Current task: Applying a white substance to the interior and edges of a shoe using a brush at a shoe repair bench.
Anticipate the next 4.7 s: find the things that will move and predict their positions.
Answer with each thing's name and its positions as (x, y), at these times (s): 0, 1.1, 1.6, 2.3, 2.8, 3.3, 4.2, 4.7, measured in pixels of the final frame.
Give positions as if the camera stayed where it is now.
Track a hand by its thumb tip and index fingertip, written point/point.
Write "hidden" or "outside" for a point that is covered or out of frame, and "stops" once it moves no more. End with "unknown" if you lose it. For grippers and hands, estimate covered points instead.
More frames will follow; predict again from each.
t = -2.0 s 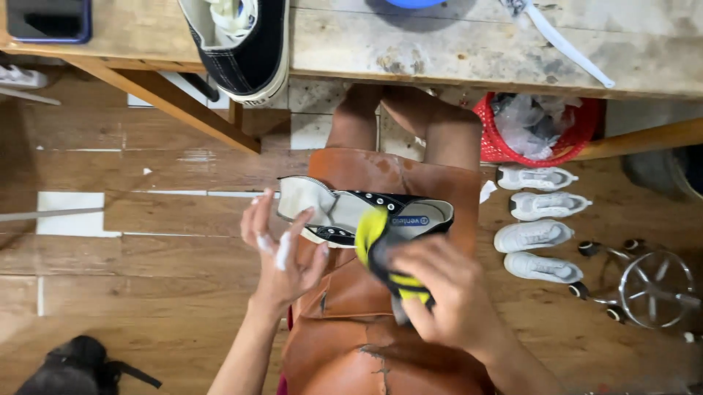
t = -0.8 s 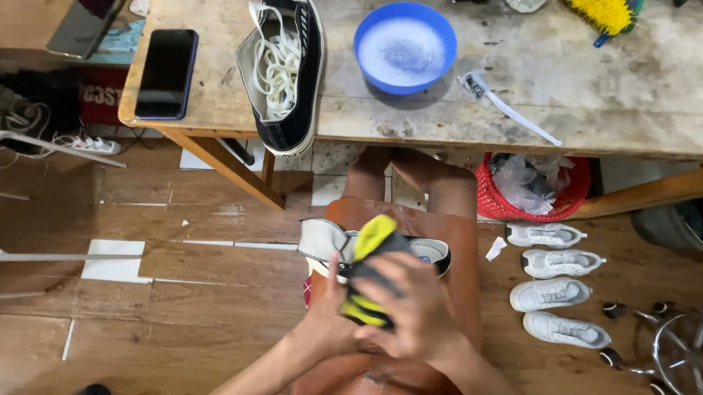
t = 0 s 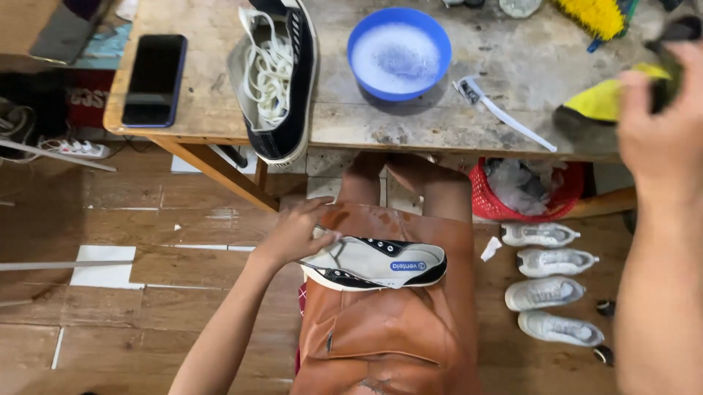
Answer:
unlaced black canvas sneaker: (371, 263) (367, 252) (355, 256) (357, 257) (352, 259) (354, 263) (355, 259) (352, 257)
white long-handled brush: (503, 115) (503, 115) (503, 115) (496, 107) (478, 32) (453, 43) (390, 303) (387, 294)
left hand: (341, 238)/(341, 214) (361, 287)/(345, 257) (335, 318)/(319, 332) (354, 318)/(343, 323) (339, 314)/(325, 318) (335, 308)/(324, 318) (341, 329)/(354, 292) (326, 326)/(340, 290)
right hand: (605, 85)/(662, 36) (379, 282)/(381, 269) (372, 264)/(384, 231) (496, 112)/(507, 104) (468, 24)/(461, 42) (442, 41)/(436, 41) (378, 307)/(377, 302) (385, 295)/(373, 305)

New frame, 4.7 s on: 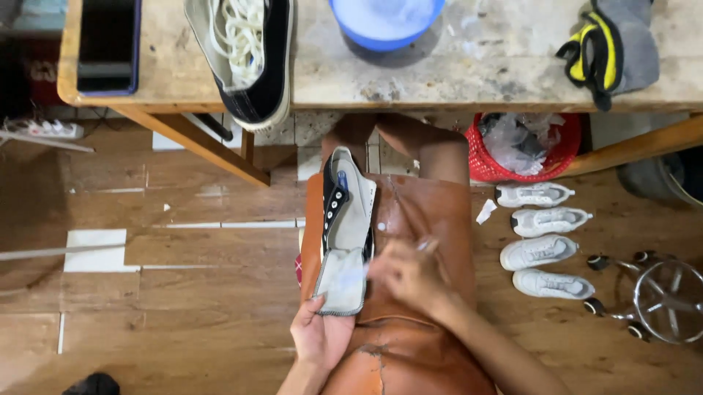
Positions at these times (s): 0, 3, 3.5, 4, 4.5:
white long-handled brush: (384, 262) (391, 247) (373, 275) (380, 264) (374, 235)
right hand: (382, 263)/(370, 274) (375, 257)/(378, 262) (359, 280)/(365, 285) (372, 262)/(374, 269) (364, 246)/(365, 251)

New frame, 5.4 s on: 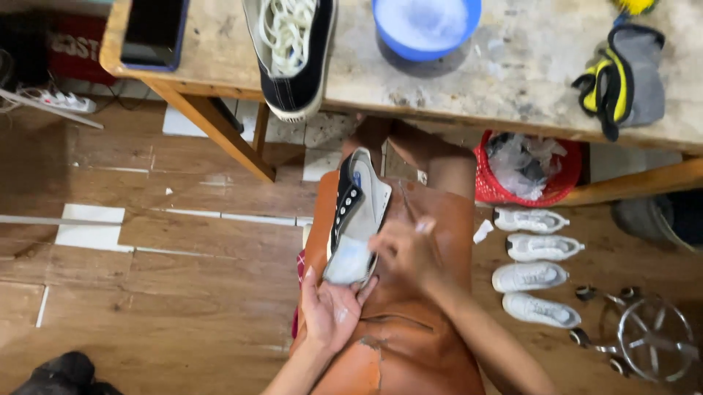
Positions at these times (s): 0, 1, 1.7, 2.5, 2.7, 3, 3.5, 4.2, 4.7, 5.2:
white long-handled brush: (382, 240) outside (393, 258) (389, 236) (373, 275) (372, 279) (383, 255) (376, 275) (394, 234) (374, 271)
left hand: (312, 266)/(348, 247) (346, 287)/(352, 273) (330, 276)/(346, 254) (327, 281)/(344, 258) (327, 282)/(343, 258) (327, 280)/(345, 258) stops
right hand: (371, 242)/(374, 248) outside (377, 264)/(380, 262) (386, 245)/(379, 257) (368, 271)/(372, 276) (371, 278)/(371, 283) (379, 259)/(377, 267) (370, 272)/(375, 276) (384, 245)/(383, 251) (374, 274)/(369, 274)

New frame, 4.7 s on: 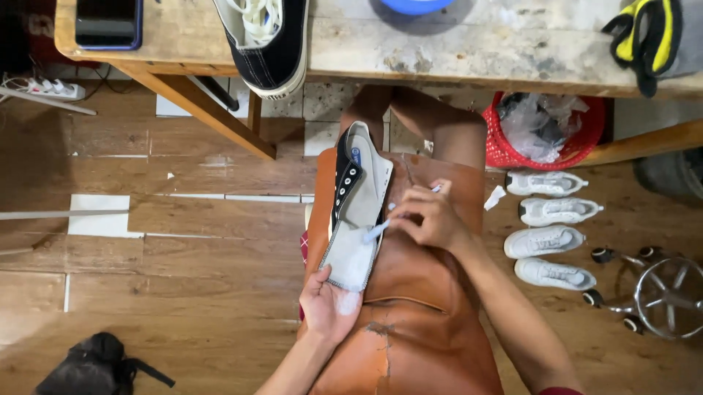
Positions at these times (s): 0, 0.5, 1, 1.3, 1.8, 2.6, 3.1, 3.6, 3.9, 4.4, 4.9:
white long-handled brush: (399, 218) (379, 258) (407, 284) (388, 288) (377, 285) (371, 273) (374, 251) (373, 263) (371, 270) (366, 258) (361, 246)
left hand: (330, 267)/(348, 242) (328, 265)/(349, 239) (347, 273)/(359, 258) (354, 278)/(362, 269) (350, 286)/(350, 287) (355, 288)/(355, 290) (357, 289)/(352, 292) (357, 288)/(353, 291) (353, 290)/(360, 289) (355, 289)/(357, 285) (359, 290)/(358, 291)
right hand: (388, 230)/(388, 236) (380, 261)/(374, 262) (429, 295)/(421, 286) (400, 313)/(389, 295) (390, 303)/(376, 296) (373, 274)/(365, 276) (371, 260)/(368, 259) (381, 269)/(372, 280) (378, 278)/(370, 279) (364, 269)/(359, 266) (362, 259)/(358, 259)

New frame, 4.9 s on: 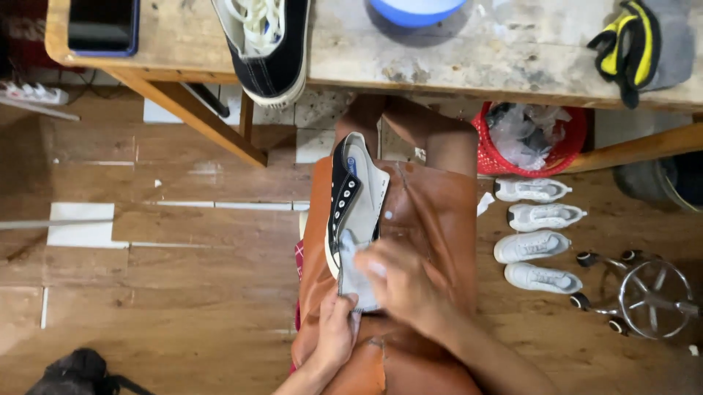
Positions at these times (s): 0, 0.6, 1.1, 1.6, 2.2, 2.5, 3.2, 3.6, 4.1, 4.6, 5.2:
white long-handled brush: (360, 253) (361, 280) (361, 287) (374, 268) (361, 279) (357, 281) (364, 290) (357, 266) (365, 276) (366, 284) (366, 272)
left hand: (356, 298)/(355, 299) (355, 296)/(360, 291) (353, 297)/(356, 298) (353, 296)/(359, 282) (345, 294)/(351, 283) (345, 291)/(350, 289) (349, 298)/(355, 288) (352, 298)/(359, 286) (356, 302)/(354, 272) (352, 301)/(354, 273) (351, 301)/(357, 287)
right hand: (362, 267)/(357, 266) (363, 284)/(358, 288) (372, 291)/(362, 296) (372, 276)/(368, 274) (361, 281)/(358, 285) (362, 289)/(353, 286) (366, 289)/(358, 284) (364, 284)/(357, 284) (373, 295)/(363, 291) (367, 306)/(362, 306) (379, 296)/(362, 292)

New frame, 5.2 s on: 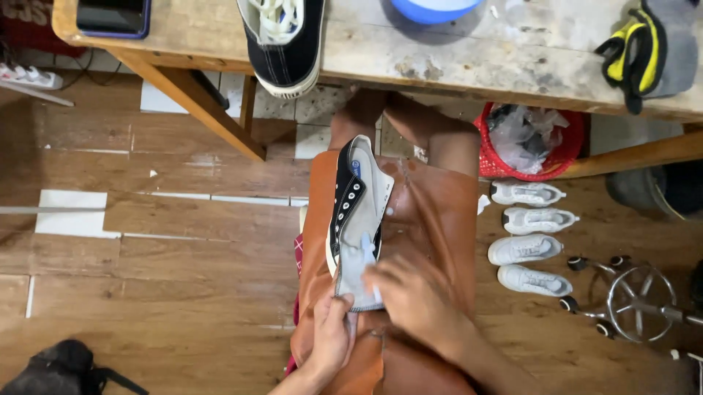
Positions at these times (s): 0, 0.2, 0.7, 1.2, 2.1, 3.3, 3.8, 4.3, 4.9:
white long-handled brush: (371, 267) (372, 284) (370, 283) (367, 256) (373, 277) (373, 311) (371, 303) (361, 298) (361, 298)
left hand: (353, 296)/(360, 282) (354, 300)/(353, 268) (349, 297)/(351, 299) (351, 300)/(354, 295) (350, 297)/(353, 297) (346, 298)/(350, 291) (348, 297)/(349, 300) stops
right hand: (383, 291)/(367, 287) (370, 309)/(364, 303) (370, 308)/(365, 305) (375, 267)/(367, 263) (378, 285)/(372, 284) (376, 304)/(368, 307) (376, 301)/(362, 292) (377, 309)/(354, 295) (358, 316)/(351, 303)

